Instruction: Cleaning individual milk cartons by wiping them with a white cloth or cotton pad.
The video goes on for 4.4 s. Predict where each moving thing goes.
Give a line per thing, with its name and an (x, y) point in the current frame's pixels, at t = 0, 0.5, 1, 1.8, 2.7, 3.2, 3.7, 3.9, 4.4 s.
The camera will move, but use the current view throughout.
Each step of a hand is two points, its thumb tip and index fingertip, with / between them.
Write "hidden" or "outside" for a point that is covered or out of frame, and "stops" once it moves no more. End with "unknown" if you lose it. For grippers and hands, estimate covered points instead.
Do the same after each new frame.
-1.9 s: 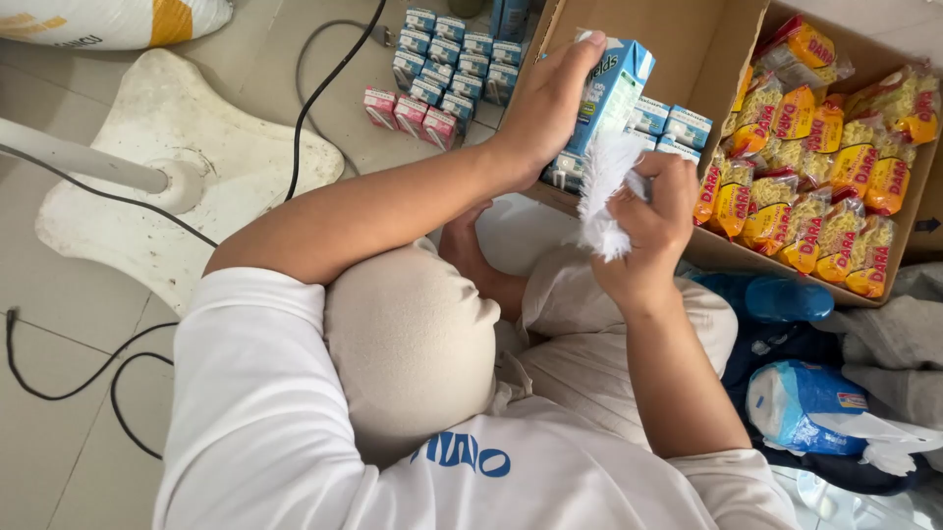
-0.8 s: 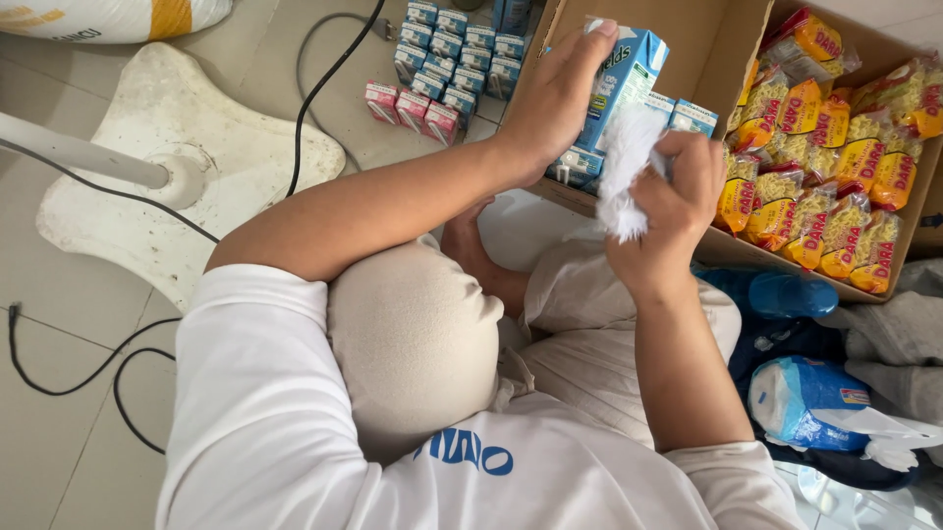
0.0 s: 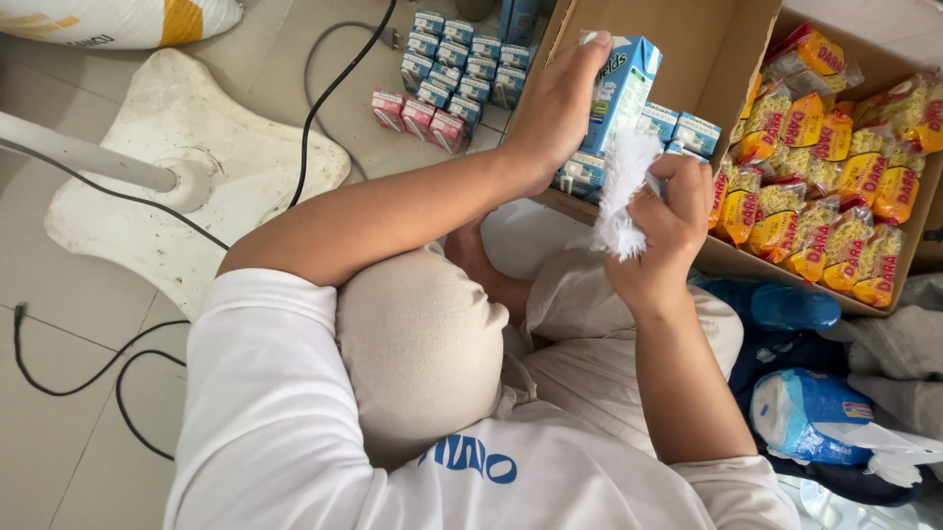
blue Greenfields milk carton: (619, 91) (620, 101) (626, 95) (619, 92) (628, 122) (634, 115) (628, 124) (624, 124) (619, 118)
fluffy white cloth: (625, 191) (644, 153) (633, 180) (615, 198) (659, 141) (649, 153) (651, 148) (650, 139) (644, 146)
left hand: (599, 39)/(624, 75) (609, 48)/(614, 88) (610, 44)/(640, 60) (598, 42)/(624, 41) (628, 61)/(637, 100) (630, 54)/(633, 100) (629, 59)/(628, 106) (628, 61)/(632, 102) (618, 54)/(619, 97)
right hand: (633, 193)/(646, 225) (638, 146)/(651, 177) (637, 177)/(654, 213) (626, 197)/(639, 232) (634, 191)/(650, 174) (663, 152)/(669, 168) (664, 142)/(659, 149) (671, 146)/(657, 163) (659, 150)/(649, 155)

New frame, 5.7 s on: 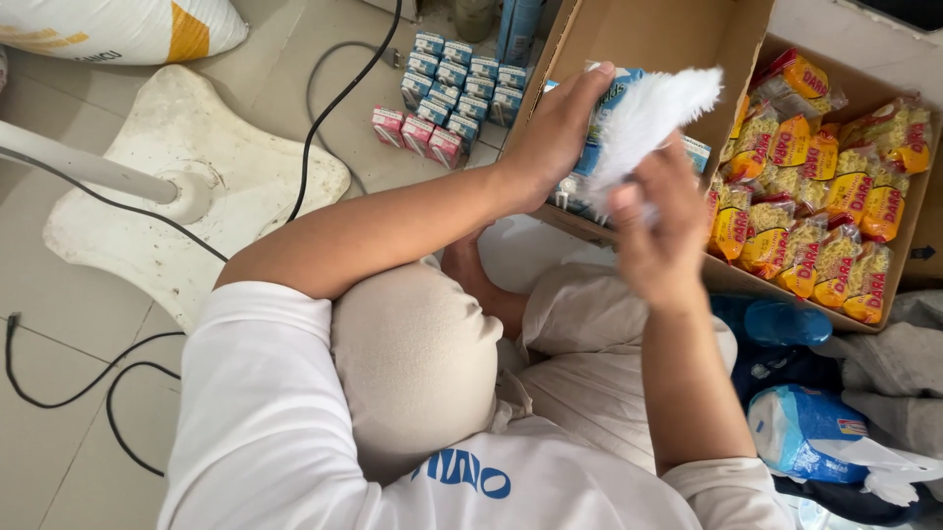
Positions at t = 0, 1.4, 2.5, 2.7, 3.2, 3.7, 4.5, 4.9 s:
blue Greenfields milk carton: (607, 118) (609, 131) (647, 117) (649, 123) (624, 108) (605, 102) (605, 109) (613, 102)
fluffy white cloth: (648, 127) (673, 113) (709, 94) (706, 90) (727, 109) (611, 164) (605, 167) (606, 152)
left hand: (607, 64)/(620, 105) (629, 116)/(618, 96) (668, 148)/(683, 57) (676, 148)/(676, 100) (612, 62)/(650, 28) (575, 44)/(641, 40) (581, 55)/(629, 49) (586, 53)/(632, 45)
right hand: (620, 190)/(604, 156) (647, 143)/(646, 121) (695, 133)/(715, 67) (697, 128)/(678, 133) (733, 128)/(750, 73) (617, 192)/(596, 191) (623, 190)/(601, 195) (614, 166)/(604, 172)

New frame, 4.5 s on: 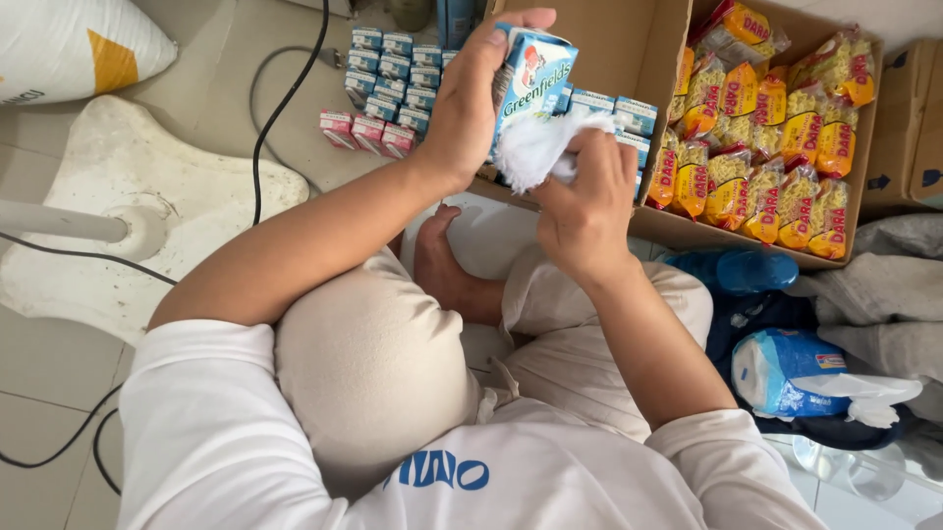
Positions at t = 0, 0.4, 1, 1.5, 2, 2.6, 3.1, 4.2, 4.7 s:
blue Greenfields milk carton: (532, 88) (536, 80) (536, 106) (534, 103) (541, 105) (539, 101) (531, 103) (523, 104) (535, 95)
fluffy white cloth: (542, 147) (540, 132) (606, 80) (672, 82) (653, 112) (580, 134) (592, 88) (607, 77) (632, 109)
left hand: (496, 36)/(546, 22) (497, 34)/(547, 18) (512, 35)/(574, 36) (500, 31)/(567, 30) (510, 34)/(578, 30) (511, 36)/(569, 33) (509, 29)/(572, 34) (519, 30)/(573, 39) (527, 33)/(550, 59)
right hand: (563, 169)/(543, 176) (551, 145)/(541, 153) (611, 124)/(600, 135) (675, 109)/(683, 151) (641, 127)/(653, 113) (593, 156)/(579, 152) (590, 114)/(567, 96) (606, 108)/(578, 81) (616, 135)/(623, 156)

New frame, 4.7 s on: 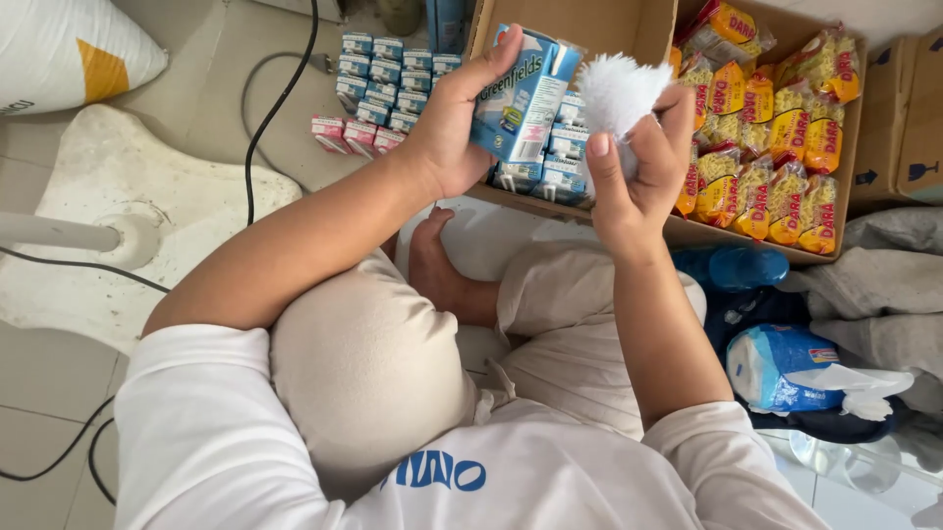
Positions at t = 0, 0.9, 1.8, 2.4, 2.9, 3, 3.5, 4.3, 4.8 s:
fluffy white cloth: (619, 106) (585, 135) (616, 98) (585, 145) (640, 87) (603, 101) (594, 111) (600, 94) (589, 104)
left hand: (515, 34)/(539, 60) (539, 71)/(545, 77) (528, 64)/(537, 78) (545, 82)/(534, 72) (519, 49)/(526, 72) (526, 48)/(529, 77) (545, 84)/(550, 73) (516, 43)/(532, 63) (539, 71)/(537, 72)
right hand: (604, 132)/(612, 153) (555, 153)/(557, 182) (602, 120)/(595, 129) (580, 151)/(567, 148) (642, 112)/(635, 99) (624, 124)/(614, 165) (591, 104)/(612, 152) (609, 87)/(614, 120) (592, 91)/(610, 130)

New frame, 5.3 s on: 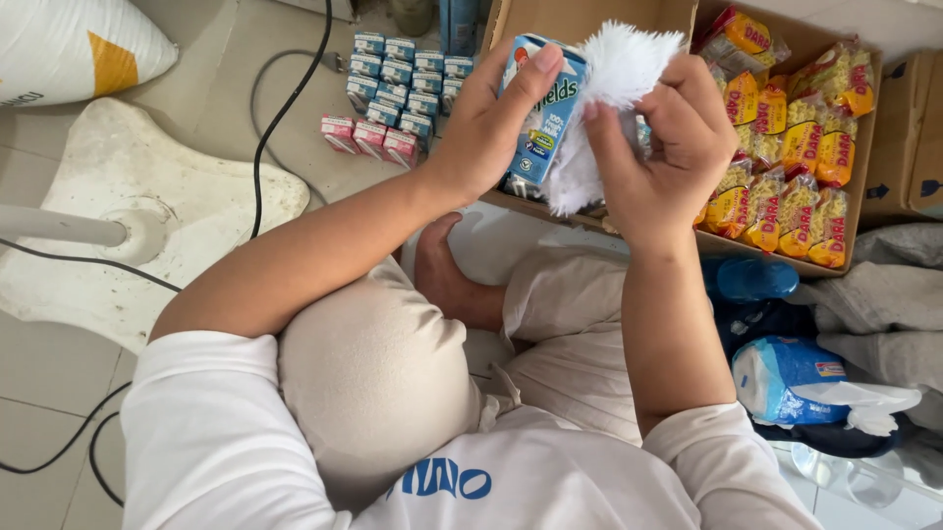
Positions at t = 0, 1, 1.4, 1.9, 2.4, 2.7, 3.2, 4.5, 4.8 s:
fluffy white cloth: (609, 103) (606, 101) (623, 104) (609, 106) (625, 111) (608, 115) (601, 129) (616, 103) (601, 117)
left hand: (550, 57)/(549, 89) (558, 60)/(553, 92) (552, 48)/(554, 91) (558, 58)/(555, 93) (540, 48)/(556, 72) (553, 63)/(570, 71) (564, 70)/(581, 84) (540, 45)/(566, 50) (565, 57)/(587, 100)
right hand: (594, 92)/(625, 130) (600, 87)/(637, 135) (639, 87)/(632, 113) (596, 85)/(628, 123) (655, 143)/(646, 143) (598, 97)/(620, 92) (603, 93)/(613, 117) (600, 96)/(600, 84) (626, 107)/(647, 136)

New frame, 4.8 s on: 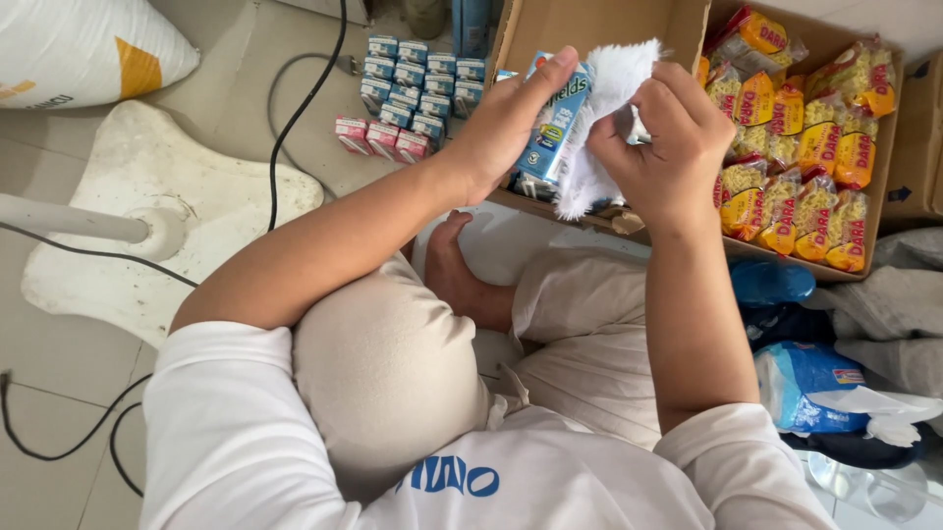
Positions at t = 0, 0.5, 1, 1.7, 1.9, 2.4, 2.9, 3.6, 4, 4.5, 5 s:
blue Greenfields milk carton: (556, 118) (556, 127) (551, 128) (557, 115) (556, 113) (563, 110) (558, 104) (541, 72) (551, 70) (547, 69) (554, 80)
fluffy white cloth: (606, 118) (603, 122) (600, 127) (614, 128) (596, 146) (589, 169) (665, 128) (571, 117) (618, 109) (615, 121) (623, 160)
left hand: (568, 59)/(591, 102) (571, 64)/(587, 106) (570, 66)/(586, 109) (562, 49)/(550, 98) (556, 50)/(534, 99) (572, 89)/(563, 80) (547, 50)/(560, 72) (532, 27)/(569, 60) (546, 48)/(564, 55) (554, 57)/(561, 66) (527, 61)/(551, 48)
right hand: (630, 108)/(652, 137) (629, 96)/(641, 139) (601, 90)/(600, 101) (644, 138)/(634, 153) (619, 145)/(606, 167) (605, 154)/(594, 139) (654, 149)/(694, 104) (557, 200)/(537, 188) (582, 154)/(588, 118) (567, 175)/(562, 150) (630, 194)/(659, 173)

